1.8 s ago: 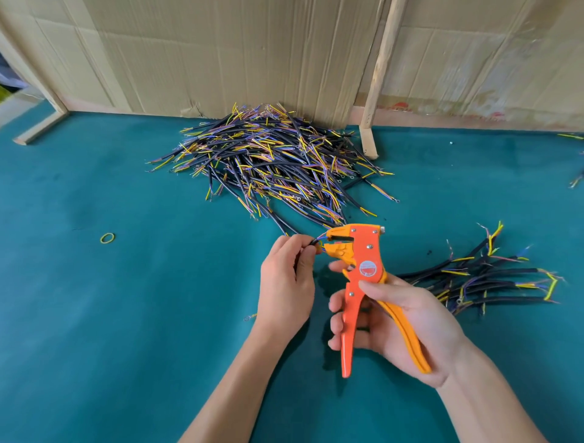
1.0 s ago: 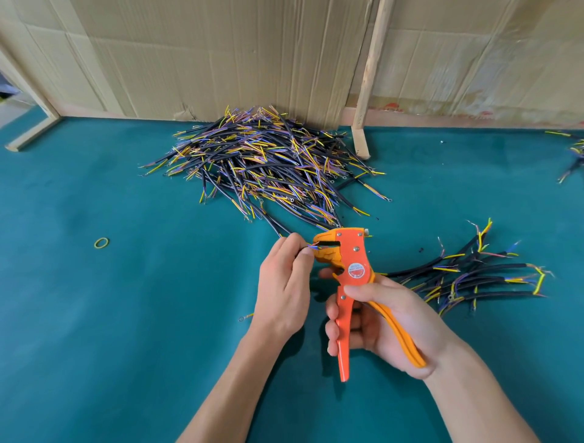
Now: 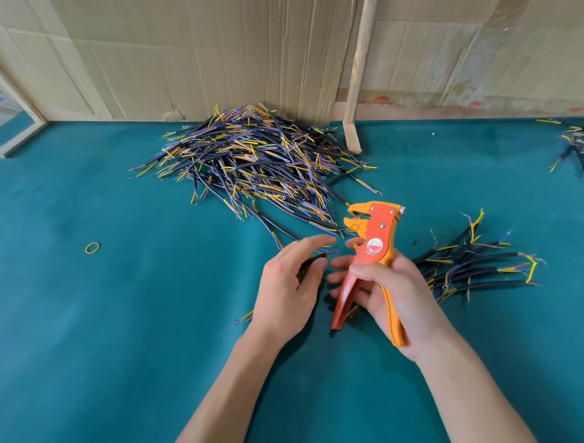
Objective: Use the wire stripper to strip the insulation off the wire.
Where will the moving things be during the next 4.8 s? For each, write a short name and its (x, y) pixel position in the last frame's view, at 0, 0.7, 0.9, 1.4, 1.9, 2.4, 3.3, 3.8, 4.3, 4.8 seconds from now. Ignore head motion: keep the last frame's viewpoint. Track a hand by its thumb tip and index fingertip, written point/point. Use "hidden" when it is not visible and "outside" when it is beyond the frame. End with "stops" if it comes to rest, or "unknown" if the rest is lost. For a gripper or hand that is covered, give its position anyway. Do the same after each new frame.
orange wire stripper: (373, 252) (371, 252) (372, 251) (370, 252) (349, 274) (356, 269) (359, 272) stops
short black multicore wire: (299, 274) (299, 279) (301, 276) (300, 273) (273, 263) (284, 266) (289, 267) stops
left hand: (318, 261)/(334, 241) (315, 264)/(345, 248) (318, 264)/(336, 249) (318, 261)/(327, 254) (295, 243)/(302, 241) (301, 249)/(306, 246) (302, 251)/(307, 246) stops
right hand: (350, 269)/(345, 244) (350, 269)/(343, 245) (351, 268)/(344, 243) (350, 271)/(341, 245) (332, 298)/(314, 280) (336, 288)/(316, 273) (344, 296)/(321, 277) (342, 297)/(323, 281) (339, 288)/(323, 277) (341, 287)/(322, 278)

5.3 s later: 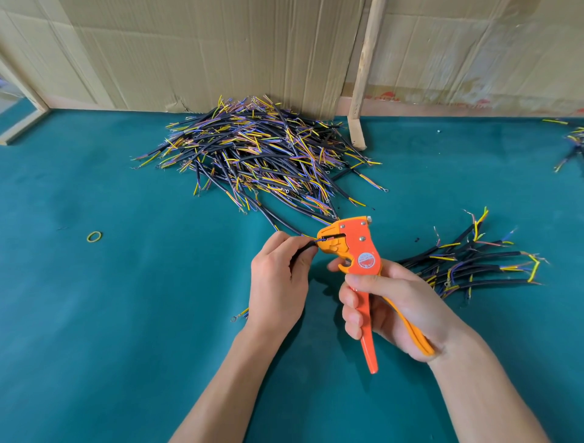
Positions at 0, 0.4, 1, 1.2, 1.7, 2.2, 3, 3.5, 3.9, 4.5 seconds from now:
orange wire stripper: (366, 266) (368, 261) (398, 244) (397, 243) (398, 245) (394, 245) (390, 245) (398, 244) (402, 244) (381, 252)
short black multicore wire: (292, 262) (291, 261) (304, 274) (307, 276) (307, 276) (300, 268) (301, 265) (302, 270) (303, 270) (292, 264)
left hand: (307, 246)/(312, 245) (309, 247)/(312, 248) (324, 259)/(332, 251) (328, 264)/(339, 257) (332, 262)/(340, 253) (325, 252)/(328, 261) (341, 258)/(334, 269) (349, 271)/(338, 278) (343, 275)/(337, 278) (322, 256)/(322, 257)
right hand: (342, 279)/(325, 273) (339, 273)/(325, 265) (371, 261)/(360, 243) (368, 262)/(359, 245) (368, 261)/(358, 247) (361, 264)/(354, 250) (364, 261)/(352, 244) (368, 260)/(361, 245) (369, 260)/(363, 243) (366, 269)/(342, 253)

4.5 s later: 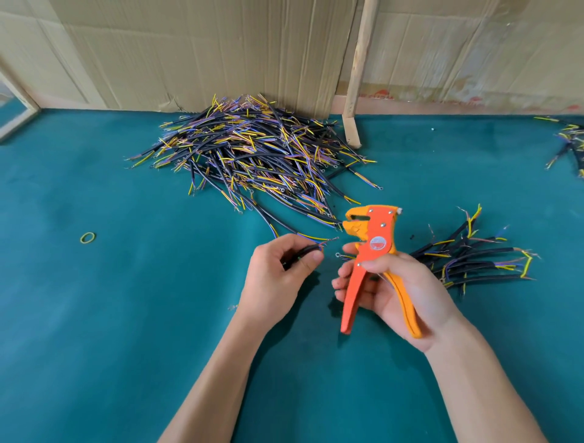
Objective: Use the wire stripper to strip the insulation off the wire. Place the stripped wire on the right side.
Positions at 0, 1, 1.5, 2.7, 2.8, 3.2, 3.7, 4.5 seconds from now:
orange wire stripper: (376, 249) (366, 267) (366, 267) (368, 260) (373, 252) (388, 243) (377, 247) (440, 257)
short black multicore wire: (287, 262) (282, 261) (282, 261) (283, 259) (281, 256) (296, 271) (301, 263) hidden
left hand: (318, 254)/(317, 255) (312, 251)/(318, 249) (311, 251)/(318, 250) (312, 251)/(317, 250) (310, 249)/(315, 250) (328, 264)/(336, 270) (327, 260)/(326, 264) (400, 236)/(417, 237)
right hand: (361, 267)/(337, 251) (348, 276)/(322, 281) (348, 273)/(322, 281) (344, 264)/(318, 270) (350, 259)/(324, 258) (364, 259)/(348, 244) (349, 265)/(339, 252) (417, 273)/(372, 248)

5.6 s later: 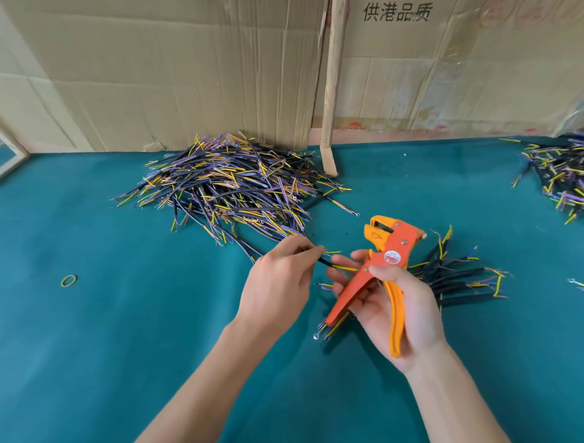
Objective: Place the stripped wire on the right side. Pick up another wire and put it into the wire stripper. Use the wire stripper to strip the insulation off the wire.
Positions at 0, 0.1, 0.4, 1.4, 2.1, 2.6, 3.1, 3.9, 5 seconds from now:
orange wire stripper: (389, 263) (386, 263) (379, 267) (340, 290) (347, 282) (367, 269) (384, 263) (374, 267) (372, 230)
short black multicore wire: (315, 258) (313, 258) (298, 257) (282, 294) (267, 303) (299, 266) (281, 255) hidden hidden
short black multicore wire: hidden hidden hidden hidden hidden hidden hidden (285, 227) (320, 227)
left hand: (305, 259)/(322, 247) (301, 259)/(316, 243) (285, 241)/(268, 237) (263, 258)/(266, 248) (259, 259)/(268, 251) (264, 258)/(254, 260) (244, 254)/(231, 264) (282, 229)/(288, 228) (316, 223)/(322, 216)
right hand: (366, 271)/(349, 257) (362, 272)/(346, 259) (355, 277)/(341, 263) (320, 343)/(303, 303) (330, 326)/(310, 292) (344, 302)/(330, 271) (352, 283)/(350, 262) (347, 287)/(338, 267) (349, 246)/(344, 235)

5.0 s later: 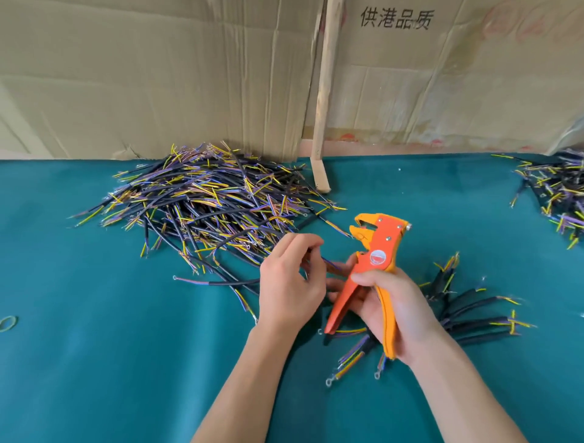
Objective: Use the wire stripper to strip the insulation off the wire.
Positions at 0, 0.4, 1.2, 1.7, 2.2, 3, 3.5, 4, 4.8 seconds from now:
orange wire stripper: (375, 263) (359, 268) (391, 259) (362, 270) (363, 272) (366, 270) (372, 262) (393, 259) (400, 260)
short black multicore wire: (315, 257) (302, 249) (299, 248) (295, 268) (294, 277) (293, 286) (300, 292) (307, 306) (309, 291)
left hand: (310, 252)/(317, 244) (293, 232)/(272, 219) (299, 241)/(310, 217) (313, 243)/(320, 238) (318, 247)/(314, 232) (310, 249)/(315, 247) (322, 261)/(326, 256) (333, 267)/(334, 267) (328, 266)/(350, 261)
right hand: (349, 282)/(343, 268) (336, 289)/(326, 279) (372, 274)/(351, 253) (341, 286)/(318, 270) (338, 290)/(318, 276) (342, 286)/(322, 273) (346, 279)/(332, 258) (363, 273)/(358, 250) (367, 270)/(365, 249)

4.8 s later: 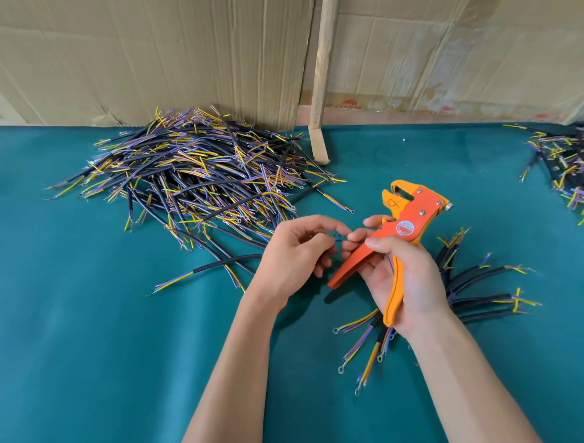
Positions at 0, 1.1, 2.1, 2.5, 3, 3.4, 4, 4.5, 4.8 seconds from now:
orange wire stripper: (401, 234) (361, 245) (357, 249) (357, 250) (359, 247) (391, 235) (356, 251) (364, 245) (361, 247)
short black multicore wire: (303, 267) (285, 259) (286, 255) (286, 256) (288, 258) (287, 255) (283, 249) (284, 243) (286, 244)
left hand: (323, 240)/(347, 235) (306, 220)/(308, 212) (305, 225)/(313, 219) (307, 225)/(314, 217) (307, 227)/(314, 221) (309, 226)/(314, 220) (306, 223)/(305, 216) (298, 223)/(315, 207) (291, 222)/(317, 213)
right hand: (366, 245)/(363, 223) (341, 254)/(323, 236) (328, 256)/(314, 250) (327, 254)/(314, 251) (327, 248)/(317, 248) (363, 241)/(346, 230) (331, 272)/(314, 259) (337, 263)/(321, 248) (336, 264)/(319, 249)

